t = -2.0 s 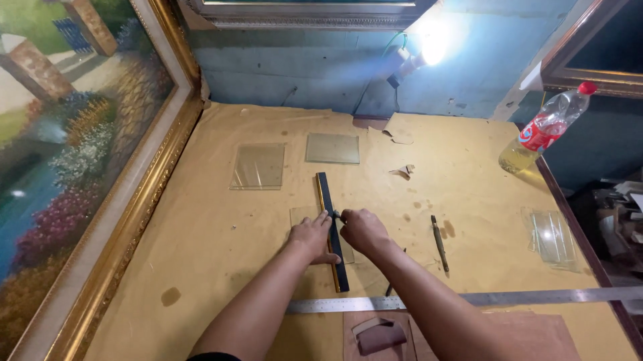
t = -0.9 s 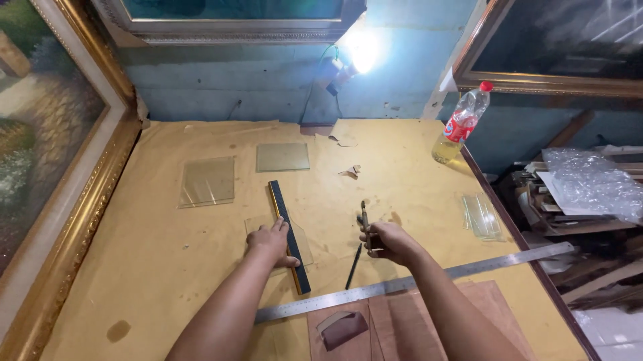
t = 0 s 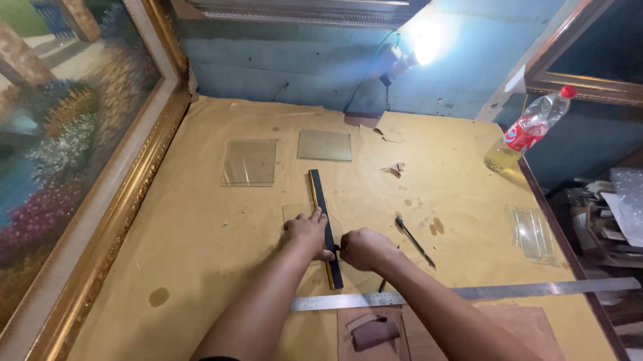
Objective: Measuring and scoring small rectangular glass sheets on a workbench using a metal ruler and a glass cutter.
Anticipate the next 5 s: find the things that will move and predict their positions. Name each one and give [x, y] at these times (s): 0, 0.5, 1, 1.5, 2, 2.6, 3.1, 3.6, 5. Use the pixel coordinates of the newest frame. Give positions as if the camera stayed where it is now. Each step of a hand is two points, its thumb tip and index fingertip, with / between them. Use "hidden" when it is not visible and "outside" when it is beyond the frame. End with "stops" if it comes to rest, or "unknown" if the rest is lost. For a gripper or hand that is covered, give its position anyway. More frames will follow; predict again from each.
black straightedge with gold edge: [325, 229] [325, 230] [324, 230] [326, 230] [326, 230] [326, 231] [329, 232] [331, 238] [362, 213]
brass-handled glass cutter: [352, 251] [330, 196] [330, 196] [331, 197] [332, 197] [331, 204] [351, 264] [362, 257] [393, 239]
left hand: [333, 257]/[322, 217] [334, 257]/[322, 218] [334, 258]/[322, 218] [334, 257]/[321, 218] [334, 258]/[322, 219] [333, 257]/[322, 219] [333, 257]/[324, 219] [337, 259]/[326, 220] [301, 244]/[297, 240]
right hand: [339, 249]/[342, 247] [325, 198]/[333, 198] [325, 199]/[335, 196] [324, 199]/[336, 195] [325, 200]/[337, 195] [323, 205]/[333, 206] [341, 263]/[346, 263] [340, 272]/[359, 270] [348, 249]/[349, 250]

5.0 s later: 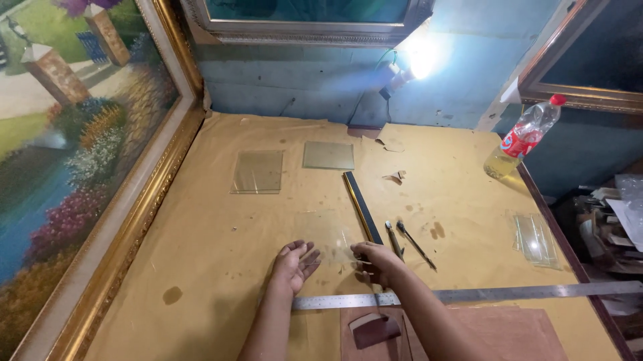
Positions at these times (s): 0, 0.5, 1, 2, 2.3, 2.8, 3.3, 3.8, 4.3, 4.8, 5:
clear rectangular glass sheet: [325, 239] [332, 240] [331, 239] [404, 250] [443, 255] [418, 250] [356, 251] [346, 247] [343, 239] stops
narrow glass strip: hidden hidden hidden [520, 265] [555, 240] [563, 232] [564, 242] hidden hidden hidden hidden
left hand: [307, 245]/[303, 241] [311, 244]/[310, 238] [305, 243]/[303, 237] [389, 247]/[387, 240] [426, 250]/[422, 244] [400, 253]/[397, 246] [338, 254]/[337, 248] [319, 245]/[318, 237] stops
right hand: [351, 248]/[352, 249] [353, 221]/[356, 226] [357, 217]/[355, 222] [516, 257]/[515, 259] [550, 252]/[551, 252] [532, 243]/[537, 238] [416, 235]/[404, 242] [377, 233]/[371, 243] [369, 246]/[371, 252] [366, 252]/[370, 254] [365, 252]/[369, 253]

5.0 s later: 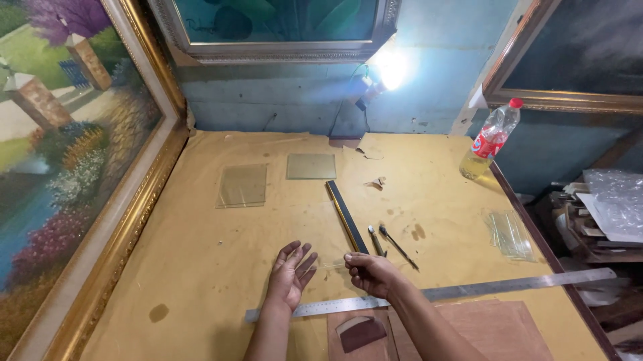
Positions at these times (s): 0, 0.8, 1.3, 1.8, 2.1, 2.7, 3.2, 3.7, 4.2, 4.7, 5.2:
clear rectangular glass sheet: [321, 247] [322, 244] [322, 243] [321, 239] [322, 243] [319, 237] [317, 237] [316, 236] [321, 243] [368, 252] [401, 256]
narrow glass strip: hidden hidden hidden hidden hidden hidden hidden hidden [392, 238] [449, 259] [513, 251]
left hand: [300, 250]/[299, 242] [304, 251]/[302, 243] [305, 250]/[303, 243] [302, 250]/[300, 242] [304, 250]/[302, 243] [300, 248]/[298, 242] [299, 248]/[296, 241] [289, 247]/[286, 240] [303, 252]/[299, 244] [355, 259]/[355, 255] [386, 258]/[386, 254]
right hand: [345, 258]/[349, 258] [348, 225]/[351, 235] [345, 229]/[351, 232] [344, 219]/[349, 233] [345, 220]/[346, 224] [344, 213]/[348, 228] [338, 230]/[345, 238] [348, 229]/[346, 233] [389, 234]/[391, 235] [441, 249]/[442, 252] [508, 244]/[509, 246]

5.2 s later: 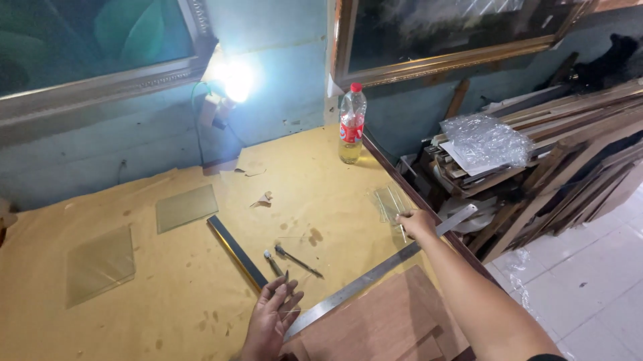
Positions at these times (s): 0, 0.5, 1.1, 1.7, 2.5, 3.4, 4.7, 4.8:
black straightedge with gold edge: [238, 256] [238, 256] [238, 256] [242, 261] [200, 295] stops
clear rectangular glass sheet: [299, 276] [322, 273] [281, 266] [182, 316] [170, 319] stops
narrow glass strip: [401, 224] [405, 202] [402, 202] hidden hidden hidden hidden hidden
left hand: [284, 286]/[284, 280] [309, 280]/[306, 273] [261, 294]/[256, 287] [164, 334]/[157, 331] [190, 309]/[178, 290] [192, 311]/[180, 283] stops
right hand: [396, 217]/[398, 219] [406, 199]/[405, 200] [335, 240]/[335, 256] [254, 305]/[268, 289] [200, 356]/[212, 319] outside/[211, 340] stops

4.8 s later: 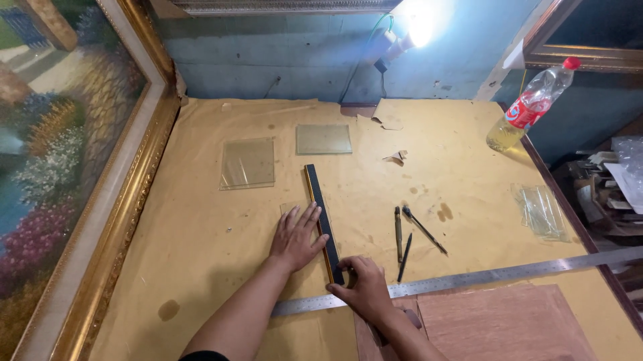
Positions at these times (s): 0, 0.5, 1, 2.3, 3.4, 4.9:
black straightedge with gold edge: [325, 225] [324, 224] [325, 224] [373, 213] [329, 219] [334, 214]
clear rectangular glass sheet: [305, 232] [304, 231] [304, 230] [310, 225] [307, 237] [317, 225]
left hand: [326, 235]/[319, 207] [326, 235]/[318, 207] [328, 235]/[318, 206] [321, 199]/[315, 198] [321, 233]/[317, 215] [341, 236]/[328, 204]
right hand: [330, 288]/[340, 270] [330, 288]/[340, 269] [330, 288]/[339, 270] [369, 253]/[365, 260] [331, 269]/[345, 251] [345, 276]/[350, 257]

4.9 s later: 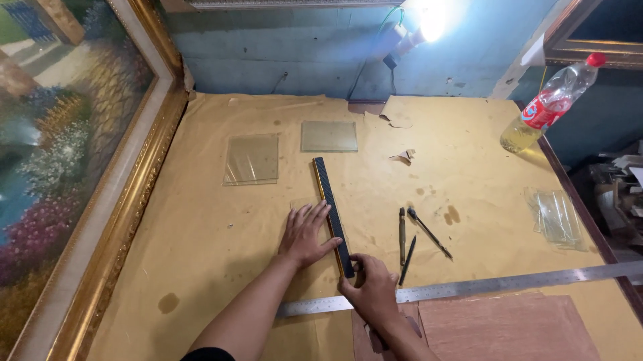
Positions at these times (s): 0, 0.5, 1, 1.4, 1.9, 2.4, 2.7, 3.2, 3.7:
small black brush: [429, 233] [429, 233] [429, 233] [424, 227] [367, 261] [352, 207] [361, 235] [438, 242] [444, 253]
left hand: [340, 239]/[329, 206] [341, 239]/[329, 205] [345, 256]/[329, 205] stops
right hand: [343, 281]/[349, 261] [344, 282]/[349, 260] [355, 264]/[361, 251] [423, 233]/[427, 234] [367, 264]/[363, 255] [347, 207]/[344, 201] [360, 237]/[356, 232] [434, 248]/[437, 245] [391, 229]/[404, 234]

